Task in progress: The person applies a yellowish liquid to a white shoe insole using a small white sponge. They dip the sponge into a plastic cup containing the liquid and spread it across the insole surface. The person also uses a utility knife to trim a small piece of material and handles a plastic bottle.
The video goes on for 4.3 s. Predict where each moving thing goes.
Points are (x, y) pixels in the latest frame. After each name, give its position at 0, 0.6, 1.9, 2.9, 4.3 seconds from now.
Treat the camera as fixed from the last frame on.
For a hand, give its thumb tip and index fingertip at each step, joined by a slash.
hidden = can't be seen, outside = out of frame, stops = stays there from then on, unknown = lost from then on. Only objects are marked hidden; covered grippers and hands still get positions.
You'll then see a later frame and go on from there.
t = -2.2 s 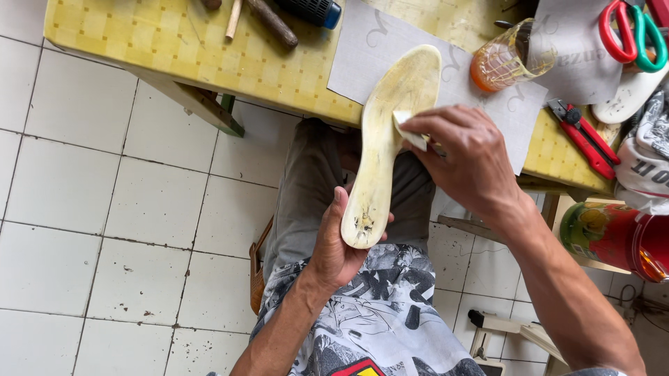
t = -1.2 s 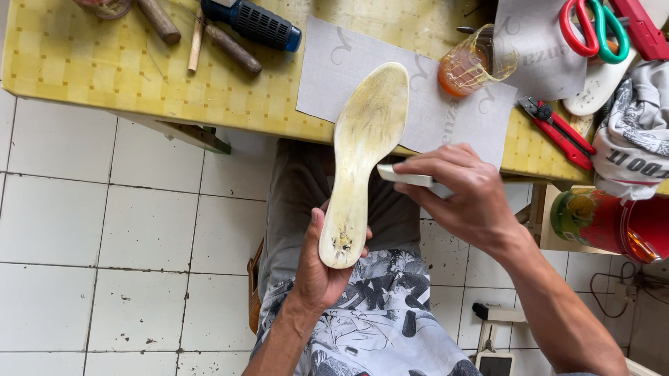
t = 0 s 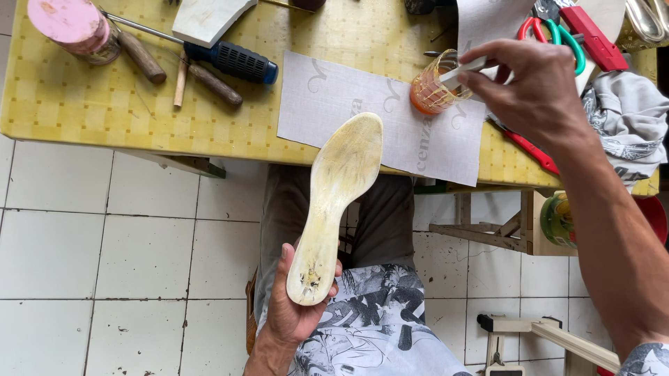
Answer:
small white sponge: (462, 71) (484, 65) (482, 114) (466, 125) (421, 129)
right hand: (459, 78)/(462, 60) (482, 73)/(487, 56) (474, 120)/(478, 111) (463, 134)/(467, 122) (414, 139)/(419, 120)

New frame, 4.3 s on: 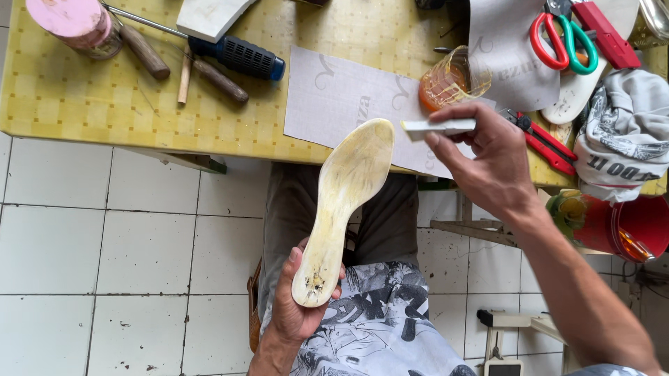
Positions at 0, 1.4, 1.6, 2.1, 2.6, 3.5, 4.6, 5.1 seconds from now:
small white sponge: (437, 127) (382, 141) (405, 124) (438, 126) (412, 154) (348, 169) (379, 247) (420, 205)
right hand: (429, 138)/(435, 118) (374, 150)/(378, 137) (403, 133)/(395, 115) (439, 134)/(436, 109) (410, 163)/(412, 134) (339, 180)/(340, 167) (371, 256)/(368, 246) (414, 208)/(417, 195)

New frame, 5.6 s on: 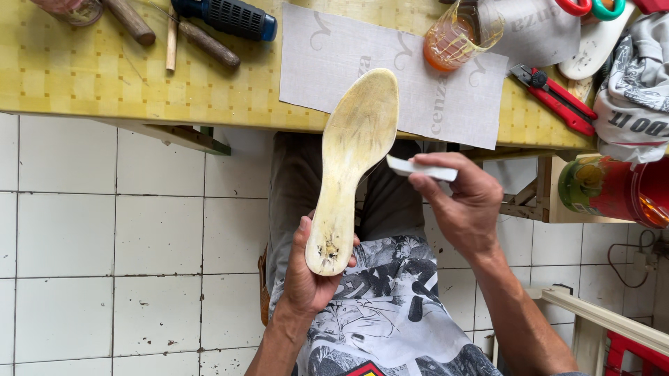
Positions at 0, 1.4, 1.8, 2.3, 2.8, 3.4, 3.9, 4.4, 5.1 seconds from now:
yellowish glue-coated insole: (346, 167) (329, 177) (327, 181) (353, 186) (370, 179) (379, 183) (380, 185) stops
small white sponge: (421, 169) (497, 10) (494, 0) (505, 38) (503, 98) (446, 116) (461, 125) (418, 197) (441, 168)
left hand: (305, 219)/(337, 207) (289, 228)/(338, 214) (291, 234)/(323, 212) (346, 256)/(346, 225) (365, 261)/(358, 232) (372, 261)/(362, 234) (374, 260)/(361, 233) stops
right hand: (413, 179)/(420, 160) (481, 13)/outside outside (491, 41)/(507, 25) (508, 95)/(505, 82) (443, 120)/(441, 98) (458, 130)/(460, 106) (408, 219)/(413, 206) (438, 171)/(438, 149)

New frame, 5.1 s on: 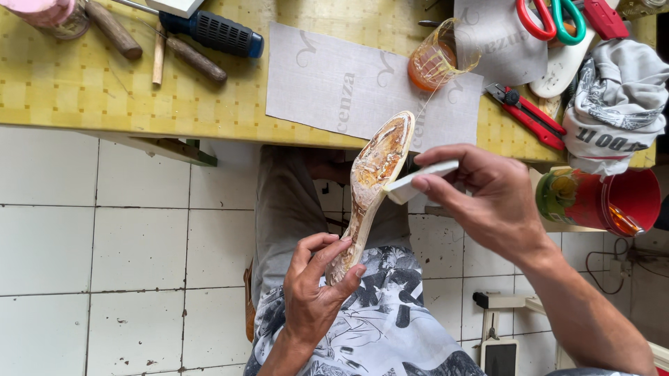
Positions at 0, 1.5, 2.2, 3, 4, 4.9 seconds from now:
yellowish glue-coated insole: (367, 198) (331, 189) (326, 193) (322, 191) (317, 185) (305, 189)
small white sponge: (420, 180) (427, 107) (372, 145) (393, 105) (390, 198) (351, 98)
left hand: (361, 268)/(347, 240) (323, 261)/(323, 239) (327, 265)/(328, 242) (313, 261)/(315, 238) (299, 256)/(311, 236) (266, 244)/(295, 231)
right hand: (417, 183)/(417, 162) (427, 109)/(432, 98) (363, 155)/(375, 141) (396, 104)/(395, 88) (403, 190)/(385, 182) (349, 108)/(347, 100)

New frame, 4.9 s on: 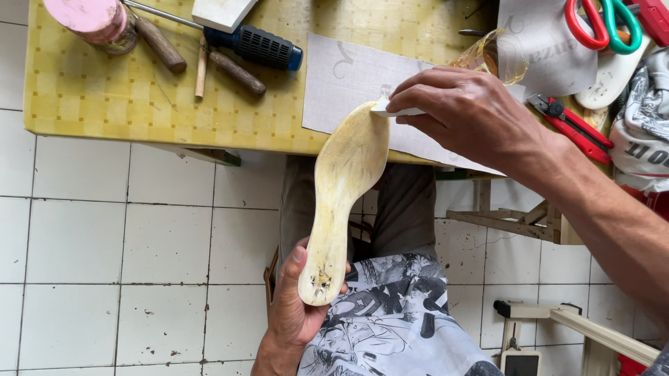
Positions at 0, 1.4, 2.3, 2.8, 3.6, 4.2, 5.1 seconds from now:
yellowish glue-coated insole: (339, 196) (339, 191) (340, 181) (332, 182) (336, 84) (312, 53) (196, 40)
small white sponge: (395, 109) (412, 187) (362, 304) (437, 277) (453, 241) (457, 240) (439, 237)
left hand: (300, 251)/(327, 237) (302, 244)/(331, 232) (301, 236)/(332, 219) (292, 239)/(322, 215) (290, 145)/(319, 133) (262, 138)/(295, 120) (152, 136)/(200, 109)
right hand: (393, 119)/(390, 110) (400, 200)/(401, 180) (356, 321)/(354, 305) (424, 289)/(430, 265) (447, 247)/(447, 234) (452, 246)/(449, 233) (435, 244)/(432, 229)

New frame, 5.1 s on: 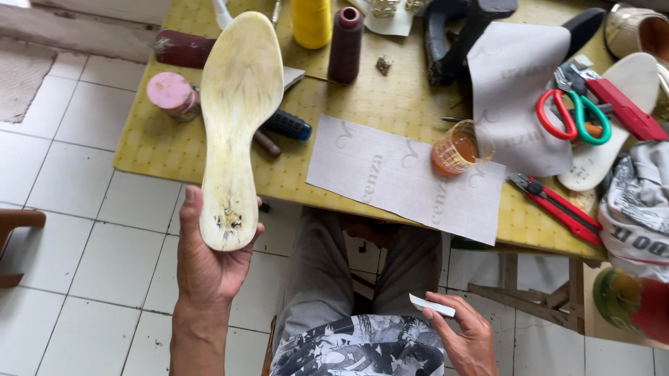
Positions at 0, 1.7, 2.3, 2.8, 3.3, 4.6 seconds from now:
yellowish glue-coated insole: (234, 131) (590, 27) (569, 41) stops
small white sponge: (432, 305) hidden (521, 325) (529, 343) (529, 336) (573, 275)
plain white insole: (613, 120) (613, 120) (613, 120) (595, 149) (634, 140) (483, 187)
left hand: (190, 192)/(230, 173) (581, 48)/(596, 71) outside/(639, 59) (663, 124)/(653, 51) outside (486, 170)/(443, 122)

